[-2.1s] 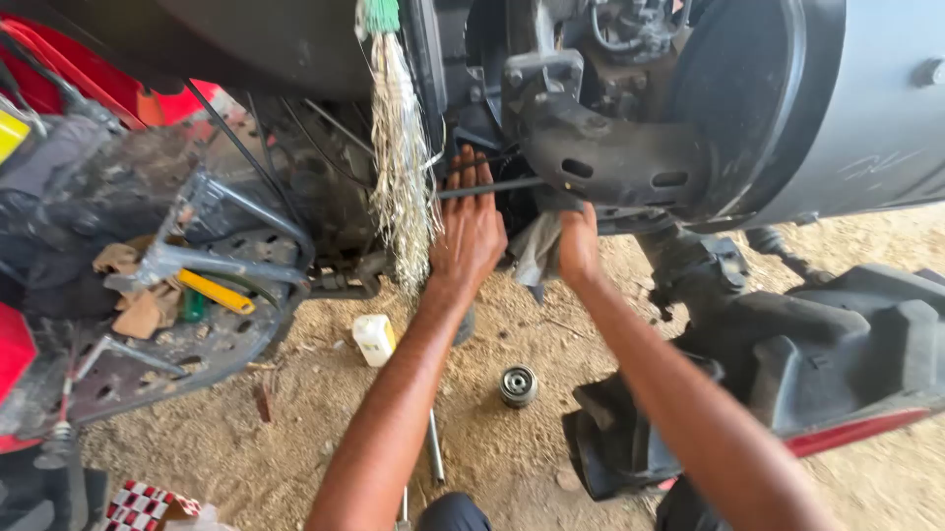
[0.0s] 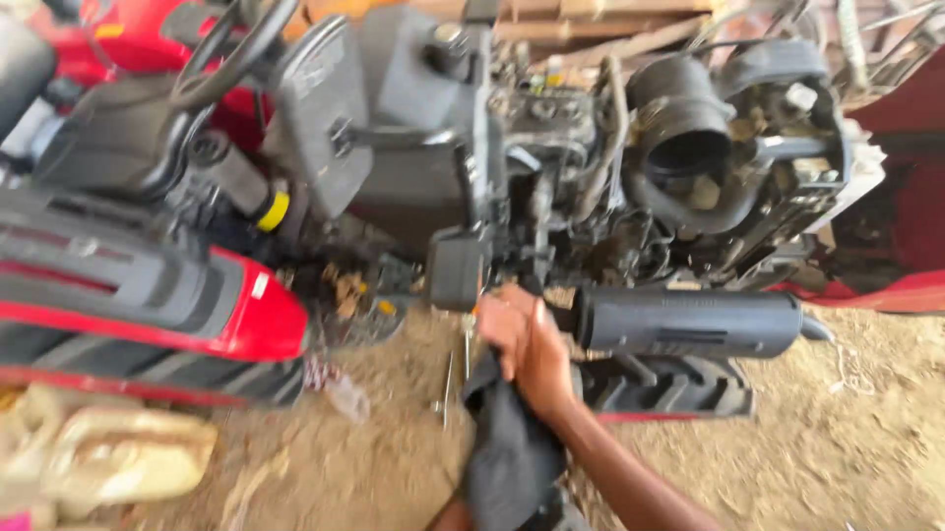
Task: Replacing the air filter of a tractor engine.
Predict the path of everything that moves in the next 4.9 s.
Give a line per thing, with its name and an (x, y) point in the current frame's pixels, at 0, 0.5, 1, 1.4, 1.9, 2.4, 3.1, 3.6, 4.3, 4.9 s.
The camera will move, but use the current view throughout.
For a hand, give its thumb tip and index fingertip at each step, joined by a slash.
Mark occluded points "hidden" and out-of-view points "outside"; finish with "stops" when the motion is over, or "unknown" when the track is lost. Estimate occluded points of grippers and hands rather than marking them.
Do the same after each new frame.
grey cloth rag: (509, 440) (322, 323) (319, 300) (193, 342) (227, 204) (245, 206) (259, 217) (321, 328) (504, 409) (563, 253)
slim inner air filter: hidden hidden (158, 120) (158, 120) (158, 120) (219, 136) (28, 44) (238, 254) (562, 412) (698, 223)
right hand: (543, 307)/(504, 294) (284, 328)/(299, 293) (245, 275)/(254, 266) (232, 262)/(222, 261) (179, 142)/(147, 167) (208, 145)/(181, 154) (225, 158)/(206, 163) (310, 234)/(286, 245) (549, 452)/(571, 434) (734, 300)/(733, 277)

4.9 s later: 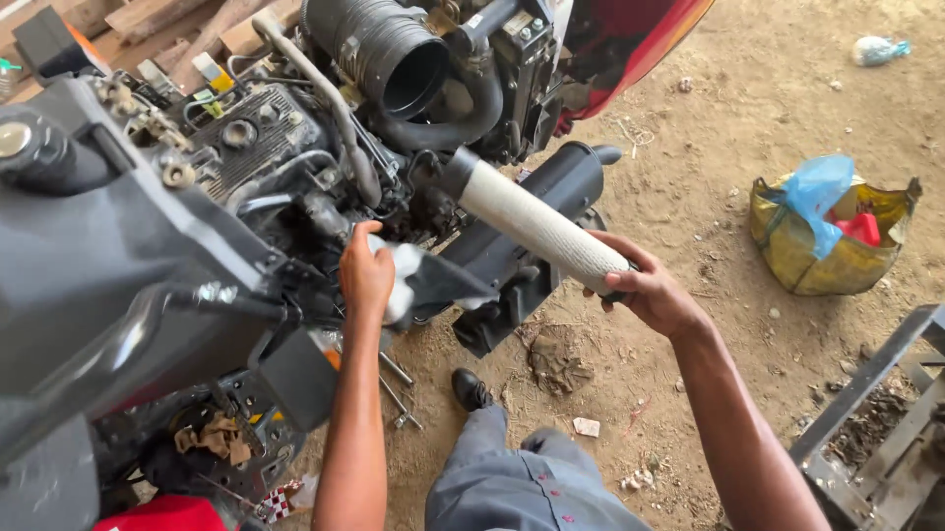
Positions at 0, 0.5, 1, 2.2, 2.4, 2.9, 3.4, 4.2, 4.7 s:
grey cloth rag: (428, 280) (454, 238) (504, 273) stops
slim inner air filter: (537, 226) (543, 126) (479, 115) (447, 120) (448, 119) (446, 109) (444, 101) (459, 97) (456, 96)
left hand: (389, 245)/(387, 229) (523, 265)/(497, 217) (474, 120)/(466, 117) (455, 139)/(433, 129) (456, 140)/(432, 128) (447, 134)/(435, 120) (447, 112)/(437, 99) (473, 126)/(444, 87) (469, 128)/(442, 88)
right hand: (612, 280)/(588, 237) (604, 174)/(583, 154) (494, 158)/(504, 109) (472, 164)/(461, 122) (472, 164)/(461, 122) (474, 156)/(453, 117) (468, 142)/(445, 91) (476, 120)/(459, 79) (475, 124)/(461, 77)

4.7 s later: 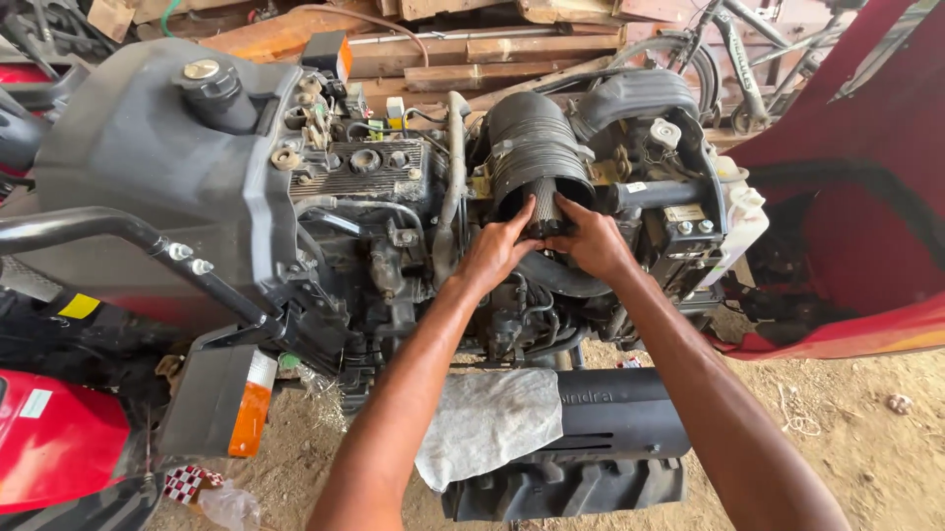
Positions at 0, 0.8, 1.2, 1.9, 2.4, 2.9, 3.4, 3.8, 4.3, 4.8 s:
slim inner air filter: (542, 207) (527, 222) stops
large mesh outer air filter: hidden outside outside outside outside outside outside (529, 349) (561, 313) (549, 302)
left hand: (541, 245)/(533, 191) outside/(81, 510) outside outside outside outside outside/(334, 507) (440, 291)/(478, 287) (508, 259)/(534, 276) (514, 266)/(515, 263)
right hand: (547, 244)/(562, 192) outside (35, 384)/(36, 366) (35, 351)/(44, 340) (3, 383)/(40, 374) outside outside (605, 431)/(612, 404) (575, 390)/(614, 380) (561, 372)/(599, 360)

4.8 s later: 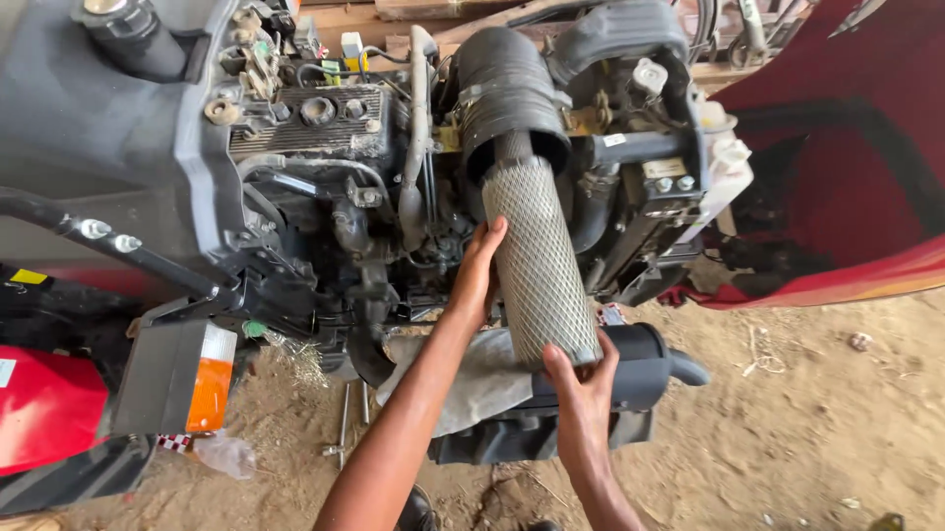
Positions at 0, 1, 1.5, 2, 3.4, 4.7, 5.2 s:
grey cloth rag: (475, 383) (475, 383) (475, 383) (475, 383) (475, 383) outside (110, 445)
large mesh outer air filter: (540, 265) (517, 190) (519, 181) (521, 175) (512, 203) hidden hidden
left hand: (499, 221)/(501, 216) (507, 193)/(501, 184) (518, 190)/(493, 150) (521, 183)/(500, 146) (493, 250)/(480, 256) outside (15, 492)/(41, 465)
right hand: (553, 350)/(597, 332) (551, 212)/(545, 185) (542, 174)/(553, 143) (546, 161)/(547, 140) (513, 252)/(527, 254) outside outside

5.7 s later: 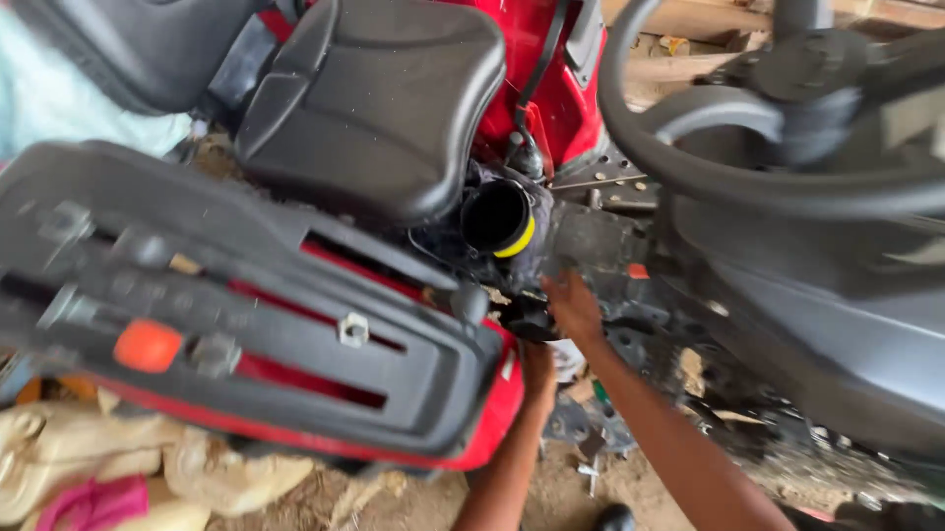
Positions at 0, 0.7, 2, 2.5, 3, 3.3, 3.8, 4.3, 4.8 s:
grey cloth rag: (554, 348) (558, 372) (560, 328) stops
black air filter cover with yellow label: (499, 218) (606, 320) hidden outside outside outside outside outside outside
left hand: (546, 343)/(534, 333) (548, 366)/(552, 354) outside outside outside outside outside outside outside
right hand: (542, 279)/(559, 279) (637, 345)/(643, 332) outside outside outside outside outside outside outside

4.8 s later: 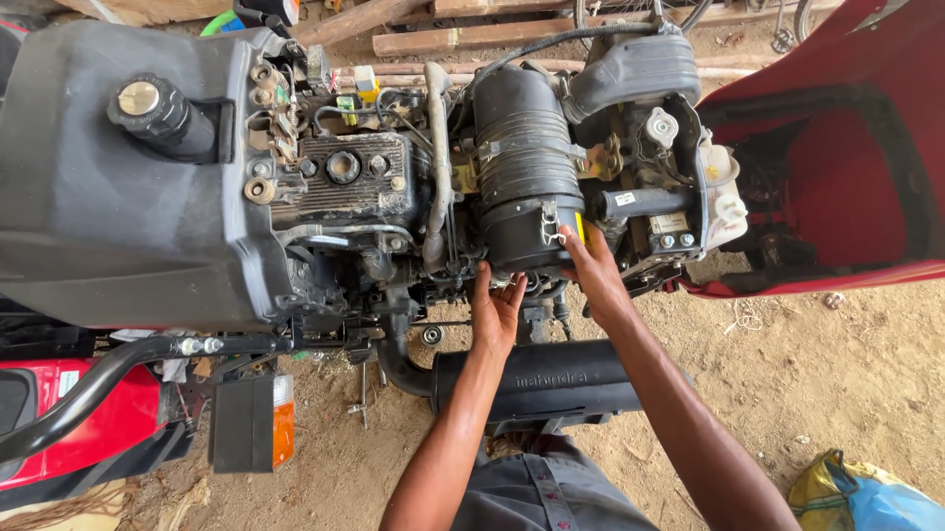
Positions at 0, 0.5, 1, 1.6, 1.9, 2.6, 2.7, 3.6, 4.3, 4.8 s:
black air filter cover with yellow label: (533, 236) (534, 232) (530, 231) (525, 232) (525, 224) (524, 217) (522, 218) (521, 220) (519, 212) (514, 211)
left hand: (483, 267)/(497, 261) (485, 264)/(504, 259) (485, 267)/(486, 272) (492, 222)/(472, 226) (488, 212)/(480, 215) (484, 204)/(479, 207) (484, 200)/(480, 202) (479, 203)/(477, 202) (485, 204)/(485, 201) (495, 202)/(489, 191)
right hand: (566, 230)/(572, 220) (555, 227)/(577, 213) (547, 228)/(576, 211) (542, 236)/(573, 210) (539, 230)/(575, 207) (536, 229)/(578, 202) (537, 229)/(582, 201) (528, 228)/(575, 203) (560, 199)/(572, 180) (566, 206)/(559, 181)

